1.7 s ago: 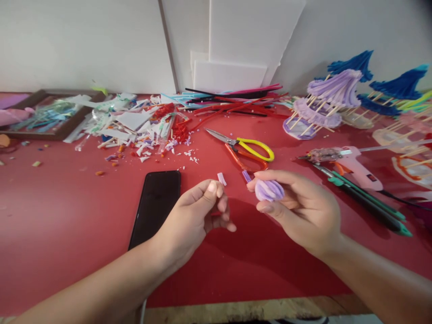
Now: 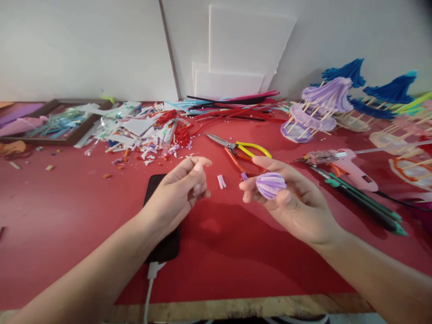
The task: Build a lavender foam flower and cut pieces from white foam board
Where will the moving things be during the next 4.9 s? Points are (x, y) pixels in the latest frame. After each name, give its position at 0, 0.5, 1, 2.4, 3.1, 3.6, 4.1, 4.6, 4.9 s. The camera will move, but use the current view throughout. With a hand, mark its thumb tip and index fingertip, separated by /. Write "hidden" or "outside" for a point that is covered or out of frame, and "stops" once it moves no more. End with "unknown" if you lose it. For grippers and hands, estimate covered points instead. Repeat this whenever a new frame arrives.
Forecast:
lavender flower bud with white foam core: (271, 185) (251, 193) (245, 217) (241, 199) (242, 209) (244, 205) (240, 210) (243, 211) (242, 215)
left hand: (208, 168)/(210, 166) (229, 193)/(233, 195) (228, 185)/(221, 191) (233, 215)/(253, 209) (168, 137)/(176, 140) unknown
right hand: (279, 192)/(260, 161) (255, 198)/(236, 173) (248, 231)/(222, 184) (241, 205)/(244, 165) (240, 218)/(237, 176) (246, 208)/(240, 181) (239, 231)/(233, 197) (241, 219)/(236, 204) (242, 222)/(235, 208)

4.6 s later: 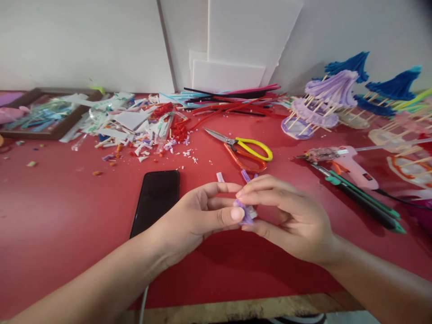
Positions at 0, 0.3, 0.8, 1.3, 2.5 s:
lavender flower bud with white foam core: (246, 212) (245, 217) (237, 203) (241, 202) (240, 206)
left hand: (248, 213)/(244, 192) (251, 218)/(241, 192) (251, 216)/(240, 192) (249, 211)/(242, 189) (237, 194)/(244, 198)
right hand: (244, 221)/(239, 205) (245, 224)/(238, 210) (249, 210)/(243, 197) (250, 209)/(244, 191) (250, 206)/(239, 204)

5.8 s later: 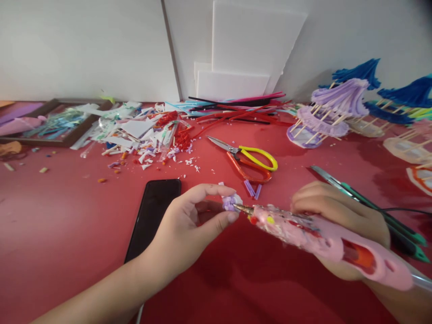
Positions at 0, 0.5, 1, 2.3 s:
pink hot glue gun: (317, 238) (322, 239) (324, 237) (328, 243)
left hand: (236, 214)/(234, 197) (237, 214)/(234, 197) (238, 211)/(232, 195) (230, 203)/(229, 192)
right hand: (302, 219)/(299, 217) (311, 217)/(307, 223) (307, 221)/(308, 225) (308, 218)/(304, 221)

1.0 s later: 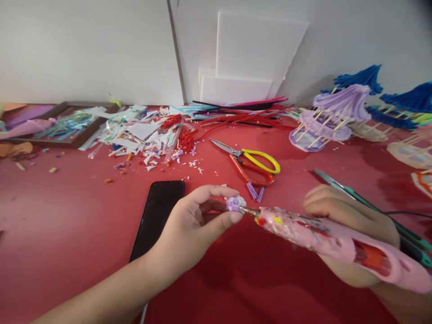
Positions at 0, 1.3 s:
left hand: (242, 212)/(236, 197) (235, 204)/(233, 193)

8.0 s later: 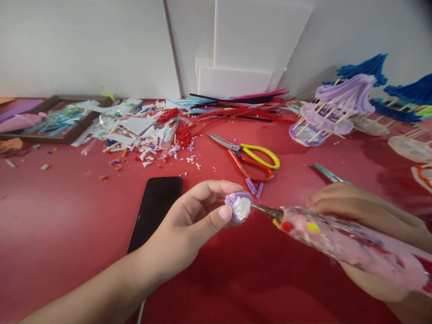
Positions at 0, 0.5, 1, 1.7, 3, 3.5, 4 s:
left hand: (236, 207)/(241, 192) (235, 210)/(242, 198) (235, 213)/(243, 198) (234, 214)/(245, 194) (240, 220)/(241, 196) (237, 216)/(240, 195) (240, 218)/(240, 197)
right hand: (333, 227)/(316, 217) (326, 220)/(319, 221) (336, 223)/(327, 226) unknown

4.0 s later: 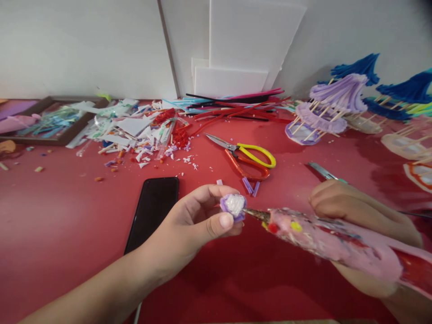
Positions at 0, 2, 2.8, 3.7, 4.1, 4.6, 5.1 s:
lavender flower bud with white foam core: (234, 206) (216, 184) (226, 198) (237, 205) (241, 211) (242, 216) (241, 217)
pink hot glue gun: hidden (345, 159) (339, 170) stops
short purple pipe cleaner piece: (256, 189) (256, 189) (261, 198) (259, 208) (258, 226) (255, 229) (261, 231)
left hand: (235, 217)/(235, 196) (210, 188)/(213, 183) (231, 210)/(227, 191) (241, 214)/(238, 198) (244, 219)/(244, 205) (244, 225)/(245, 210) (245, 230)/(247, 216)

